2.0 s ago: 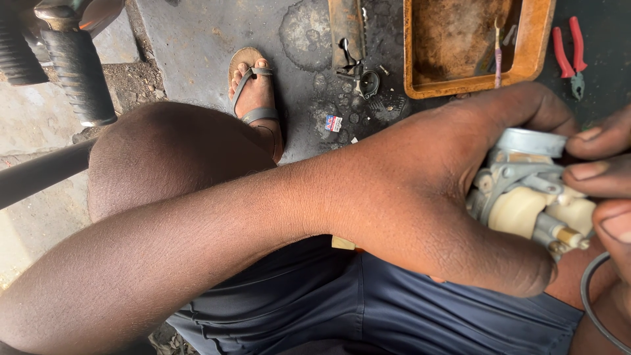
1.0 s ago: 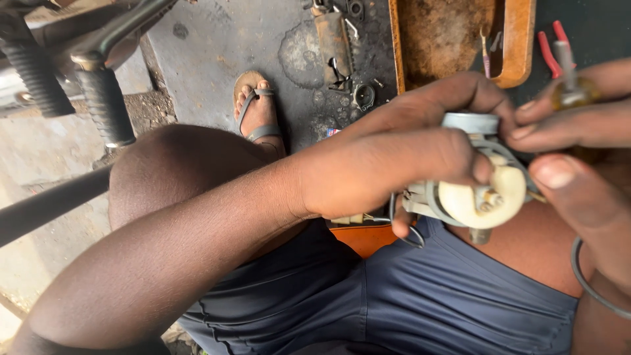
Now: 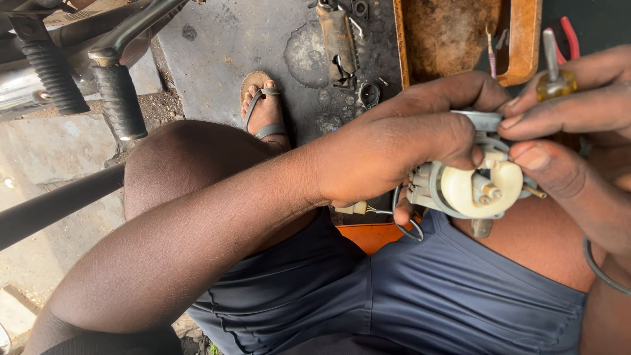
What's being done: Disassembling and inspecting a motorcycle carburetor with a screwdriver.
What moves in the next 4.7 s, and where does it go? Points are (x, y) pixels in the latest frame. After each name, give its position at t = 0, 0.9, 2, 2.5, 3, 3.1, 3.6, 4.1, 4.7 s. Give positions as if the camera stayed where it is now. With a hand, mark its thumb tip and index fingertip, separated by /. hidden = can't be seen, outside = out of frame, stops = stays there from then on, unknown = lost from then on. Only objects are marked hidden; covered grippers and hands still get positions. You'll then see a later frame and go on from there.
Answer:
yellow-handled screwdriver: (556, 83) (553, 84) (562, 84) (564, 86) (561, 85) (567, 86) stops
left hand: (472, 152)/(508, 128) (469, 138)/(517, 118) (469, 144)/(511, 128) (473, 145)/(527, 118) (467, 145)/(524, 116) (473, 140)/(514, 124) (475, 146)/(515, 120) (478, 144)/(524, 111) (471, 149)/(526, 116)
right hand: (527, 151)/(518, 125) (519, 144)/(522, 123) (517, 159)/(514, 130) (516, 163)/(513, 138) (521, 165)/(509, 132) (525, 165)/(514, 134) stops

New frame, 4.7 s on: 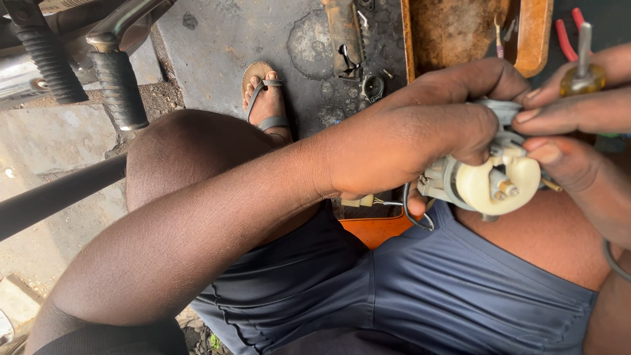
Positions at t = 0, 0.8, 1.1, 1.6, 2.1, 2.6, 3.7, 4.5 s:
yellow-handled screwdriver: (583, 78) (575, 81) (575, 84) (565, 88) (564, 86) (563, 86) (571, 83) (574, 76)
left hand: (481, 143)/(538, 108) (489, 139)/(523, 123) (495, 140)/(534, 112) (499, 144)/(528, 107) (496, 136)/(522, 107) (494, 139)/(526, 113) (497, 139)/(524, 119) (492, 142)/(527, 111)
right hand: (533, 159)/(524, 124) (523, 157)/(506, 132) (523, 158)/(509, 135) (520, 162)/(509, 136) (522, 154)/(516, 132) (510, 153)/(512, 129) (529, 158)/(518, 131) (528, 147)/(512, 118)

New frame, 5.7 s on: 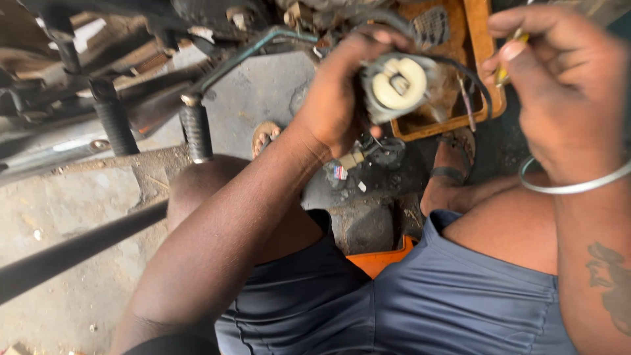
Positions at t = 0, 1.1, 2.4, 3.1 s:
carburetor body with cream float: (396, 87) (328, 60) (346, 45) (344, 65)
yellow-handled screwdriver: (511, 59) (379, 177) hidden (376, 164)
metal carburetor float bowl: (388, 152) (388, 152) (362, 156) (363, 125)
left hand: (374, 44)/(406, 44) (293, 24)/(320, 38) outside/(336, 5) (330, 7)/(336, 31)
right hand: (504, 44)/(498, 34) (391, 187)/(388, 174) (384, 175)/(369, 143) (404, 165)/(389, 80)

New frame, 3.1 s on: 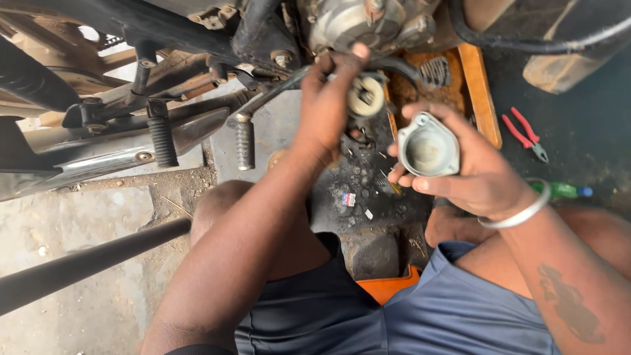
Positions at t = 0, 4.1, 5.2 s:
carburetor body with cream float: (366, 97) hidden (447, 147)
metal carburetor float bowl: (429, 149) hidden outside
left hand: (359, 49)/(359, 68) (487, 139)/(499, 137) (457, 103)/(453, 110)
right hand: (419, 186)/(406, 112) (494, 116)/(480, 129) (493, 125)/(498, 87)

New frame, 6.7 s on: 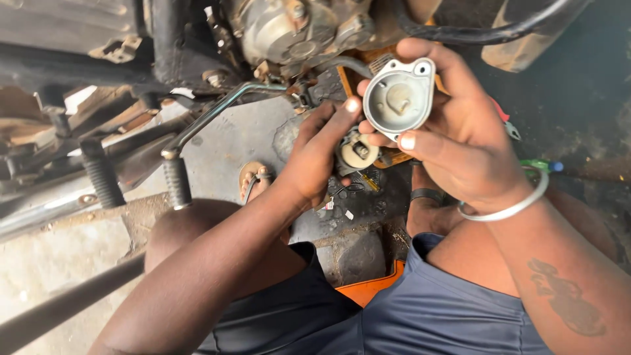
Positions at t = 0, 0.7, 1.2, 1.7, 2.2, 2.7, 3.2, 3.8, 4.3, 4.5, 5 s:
carburetor body with cream float: (359, 151) (346, 151) (344, 154) (345, 152) (346, 150) (344, 150) (343, 150) (357, 146) (358, 147) (356, 149) (348, 152)
metal carburetor float bowl: (399, 99) (414, 108) (381, 131) (393, 127) (415, 113) (424, 119) (402, 120) (389, 122) (377, 132) (370, 139) (347, 153)
left hand: (350, 102)/(360, 121) (297, 94)/(354, 124) (304, 92)/(354, 125) (307, 92)/(352, 126) (308, 94)/(353, 123) (304, 93)/(351, 121) (306, 97)/(350, 122) (326, 110)/(357, 104) (323, 111)/(358, 105) (322, 107)/(357, 103) (316, 110)/(353, 95)
right hand: (408, 139)/(407, 50) (401, 158)/(427, 86) (381, 153)/(393, 93) (383, 157)/(395, 96) (462, 102)/(419, 76) (421, 166)/(412, 96) (401, 147)/(407, 92) (390, 148)/(393, 93) (372, 164)/(380, 108) (362, 172)/(373, 114) (345, 178)/(342, 131)

